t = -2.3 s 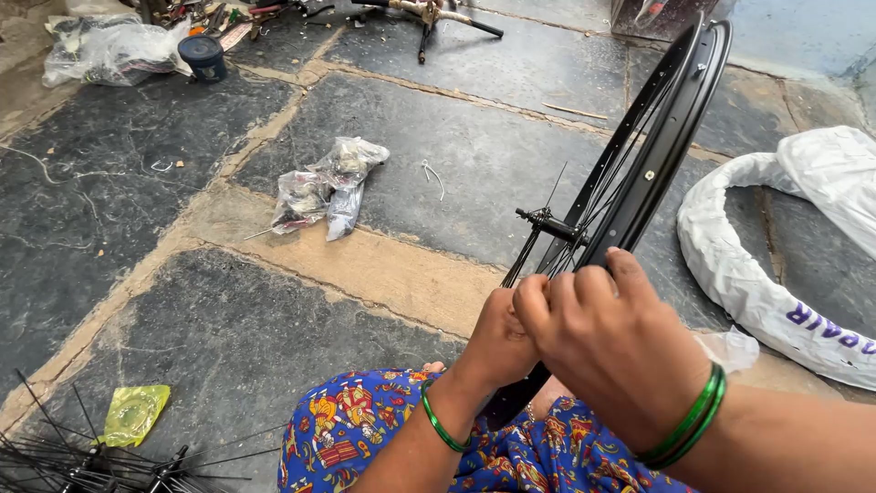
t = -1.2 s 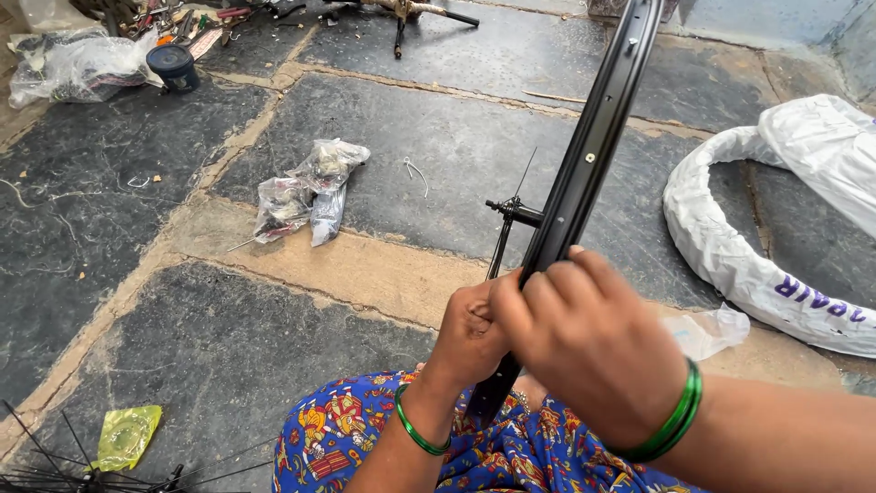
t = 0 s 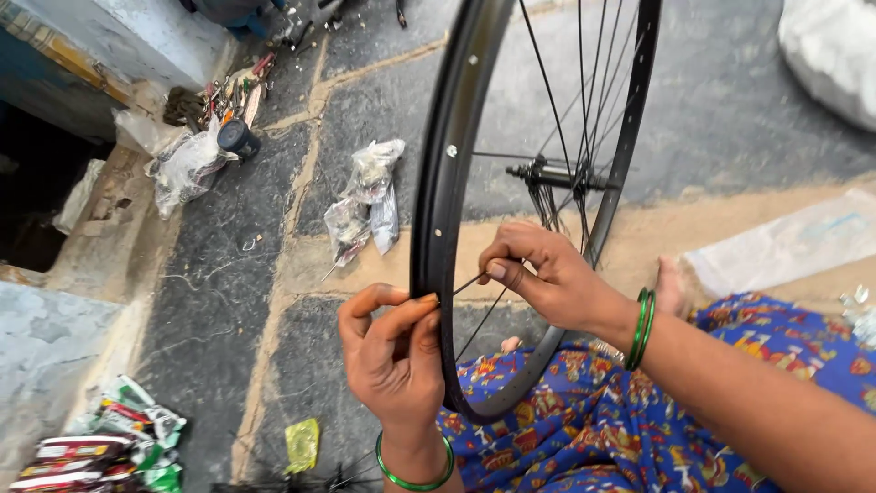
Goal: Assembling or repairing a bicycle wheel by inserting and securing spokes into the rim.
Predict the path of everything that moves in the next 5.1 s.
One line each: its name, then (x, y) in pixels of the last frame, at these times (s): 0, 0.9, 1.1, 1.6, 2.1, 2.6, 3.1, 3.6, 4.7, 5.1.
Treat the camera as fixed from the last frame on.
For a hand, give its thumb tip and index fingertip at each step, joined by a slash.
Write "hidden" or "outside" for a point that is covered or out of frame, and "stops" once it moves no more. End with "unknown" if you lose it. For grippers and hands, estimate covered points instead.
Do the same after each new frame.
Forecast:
black bicycle wheel with hub and spokes: (534, 192) (547, 194) (553, 194) (551, 197) (554, 198) (548, 197) (544, 198) (542, 200) (543, 197) (513, 192)
left hand: (434, 310)/(425, 302) (442, 317)/(426, 306) (449, 316)/(439, 308) (447, 318)/(432, 308) (453, 317)/(438, 304) (439, 310)/(428, 303) (434, 316)/(427, 298) (434, 319)/(423, 304) (449, 339)/(475, 321) (444, 375)/(464, 342)
right hand: (487, 266)/(488, 275) (483, 293)/(461, 295) (482, 292)/(465, 298) (465, 311)/(460, 301) (466, 306)/(461, 280) (465, 305)/(469, 265) (451, 310)/(461, 297) (468, 315)/(455, 289) (457, 283)/(466, 279) (466, 260)/(473, 257)

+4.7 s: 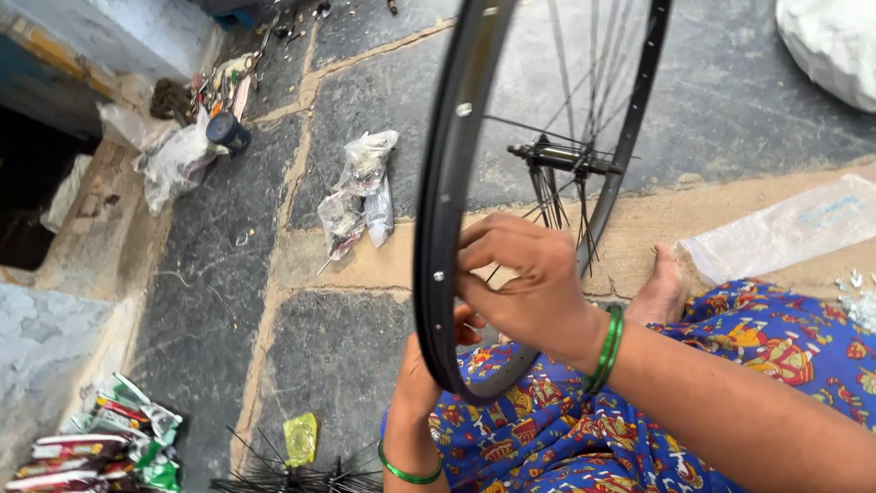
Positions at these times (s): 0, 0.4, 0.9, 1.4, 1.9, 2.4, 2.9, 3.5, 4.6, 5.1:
black bicycle wheel with hub and spokes: (537, 185) (505, 181) (469, 200) (488, 206) (468, 208) (483, 204) (473, 197) (516, 225) (519, 224) (511, 220)
left hand: (444, 330)/(471, 311) (438, 366)/(458, 333) (456, 351)/(474, 328) (461, 370)/(476, 327) (465, 360)/(485, 324) (424, 380)/(438, 350) (520, 416)/(540, 396) (550, 306)/(576, 300) (654, 245)/(716, 261) (653, 242)/(703, 250)
right hand: (449, 274)/(459, 270) (459, 251)/(465, 247) (460, 224)/(468, 228) (602, 215)/(605, 200) (693, 219)/(696, 205) (661, 185)/(658, 175) (647, 129)/(642, 125) (639, 130)/(632, 134) (628, 185)/(626, 193) (622, 187)/(619, 194)

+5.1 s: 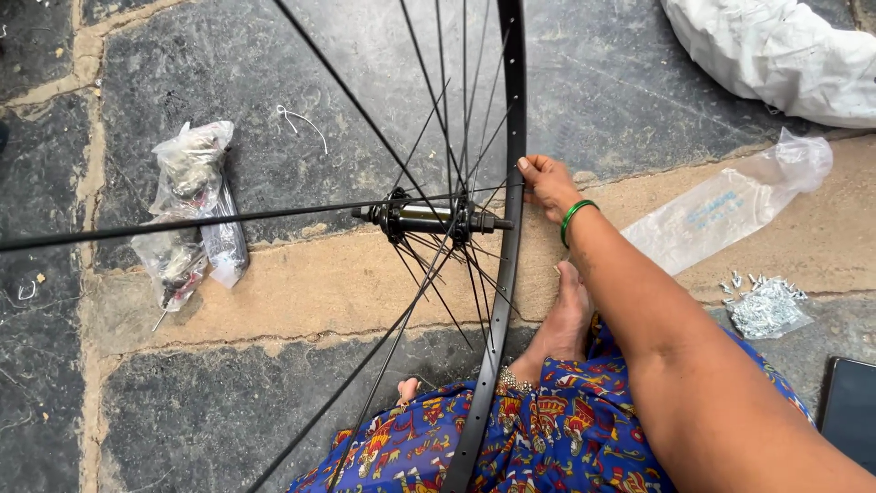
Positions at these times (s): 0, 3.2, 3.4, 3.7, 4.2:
black bicycle wheel with hub and spokes: (397, 222) hidden hidden (356, 351) outside
right hand: (519, 160)/(516, 168) (683, 130)/(681, 120) (729, 258)/(736, 251) (745, 271)/(749, 265) (798, 377)/(777, 346)

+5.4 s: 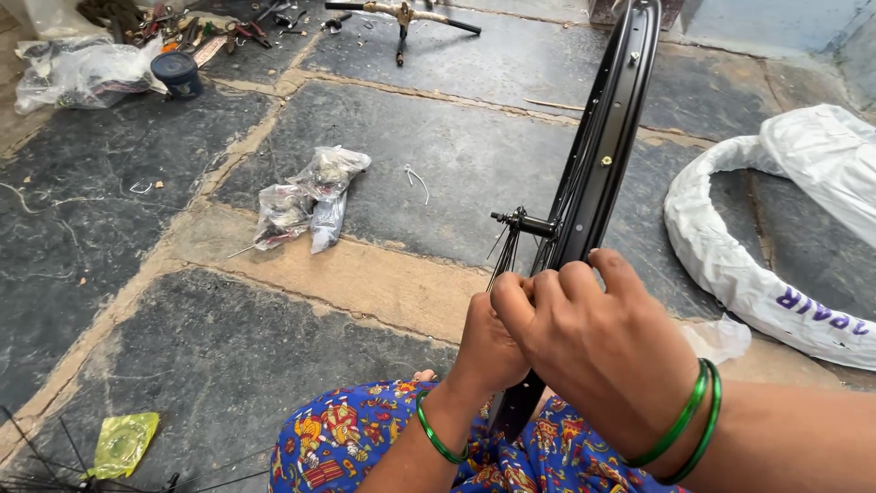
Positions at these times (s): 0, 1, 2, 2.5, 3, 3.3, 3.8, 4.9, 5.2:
black bicycle wheel with hub and spokes: (575, 219) (585, 215) (595, 211) (599, 210) (604, 208) (609, 211) (602, 208) (624, 207) (616, 207)
left hand: (560, 317)/(552, 313) (541, 274)/(539, 253) (538, 277)/(541, 257) (545, 272)/(547, 255) (543, 275)/(543, 258) (546, 276)/(555, 255) (535, 272)/(535, 254) (529, 271)/(519, 261) (526, 272)/(524, 261)
right hand: (541, 320)/(528, 286) (540, 254)/(533, 262) (547, 251)/(536, 261) (550, 251)/(538, 262) (560, 247)/(551, 263) (561, 248)/(554, 261) (562, 249)/(557, 256) (572, 273)/(583, 254) (559, 267)/(576, 238)

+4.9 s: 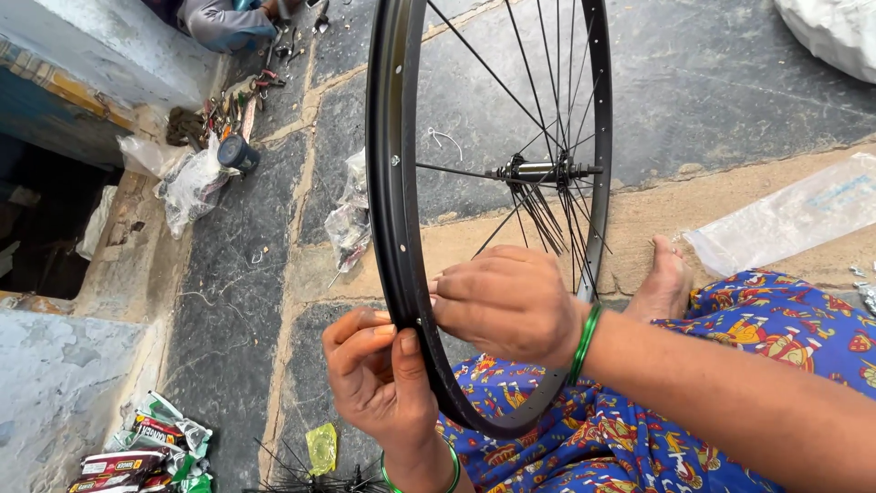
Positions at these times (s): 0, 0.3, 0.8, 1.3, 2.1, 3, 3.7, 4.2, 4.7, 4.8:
black bicycle wheel with hub and spokes: (493, 192) (490, 191) (479, 192) (521, 152) (436, 192) (452, 182) (455, 170) stops
left hand: (408, 334)/(388, 334) (413, 330)/(401, 323) (394, 347)/(377, 334) (427, 336)/(389, 316) (391, 306)/(327, 285) (419, 283)/(403, 276) (425, 282)/(410, 274) stops
right hand: (444, 324)/(432, 309) (440, 312)/(434, 279) (432, 321)/(422, 306) (410, 266)/(415, 242) (534, 276)/(529, 247) (506, 243)/(504, 231) (528, 196)/(530, 188) (502, 271)/(506, 263) (491, 311)/(475, 300) (489, 312)/(472, 301)

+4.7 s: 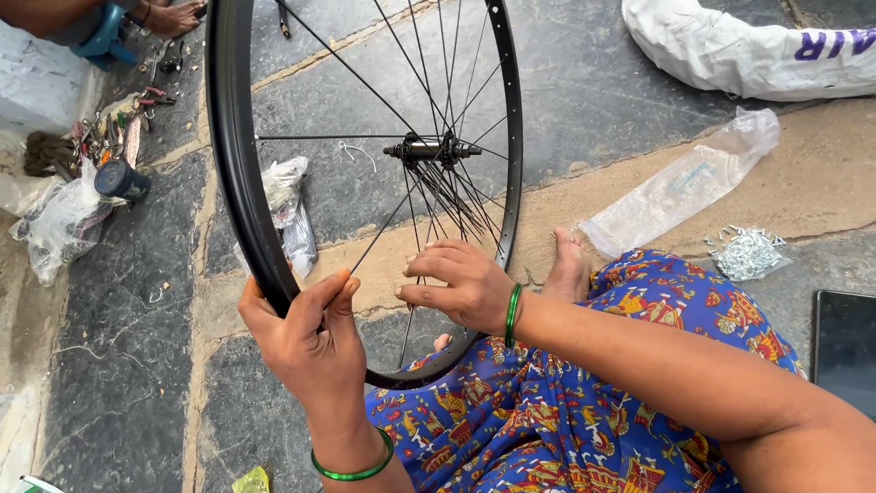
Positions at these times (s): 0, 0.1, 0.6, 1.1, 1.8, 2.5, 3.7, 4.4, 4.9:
black bicycle wheel with hub and spokes: (372, 167) (373, 168) (388, 175) (377, 191) (351, 203) (372, 196) (350, 209) (364, 215) (329, 252)
left hand: (356, 279)/(338, 274) (356, 278)/(339, 274) (377, 303)/(351, 276) (356, 301)/(361, 259) (371, 301)/(377, 262) (303, 355)/(308, 313) (376, 344)/(386, 300) (385, 322)/(393, 283) (385, 322)/(397, 297)
right hand: (419, 302)/(403, 293) (417, 304)/(400, 294) (392, 241)/(385, 240) (383, 260)/(377, 249) (426, 228)/(412, 208) (801, 222)/(797, 214) (709, 231)/(720, 230) (577, 231)/(545, 225) (332, 354)/(299, 341)

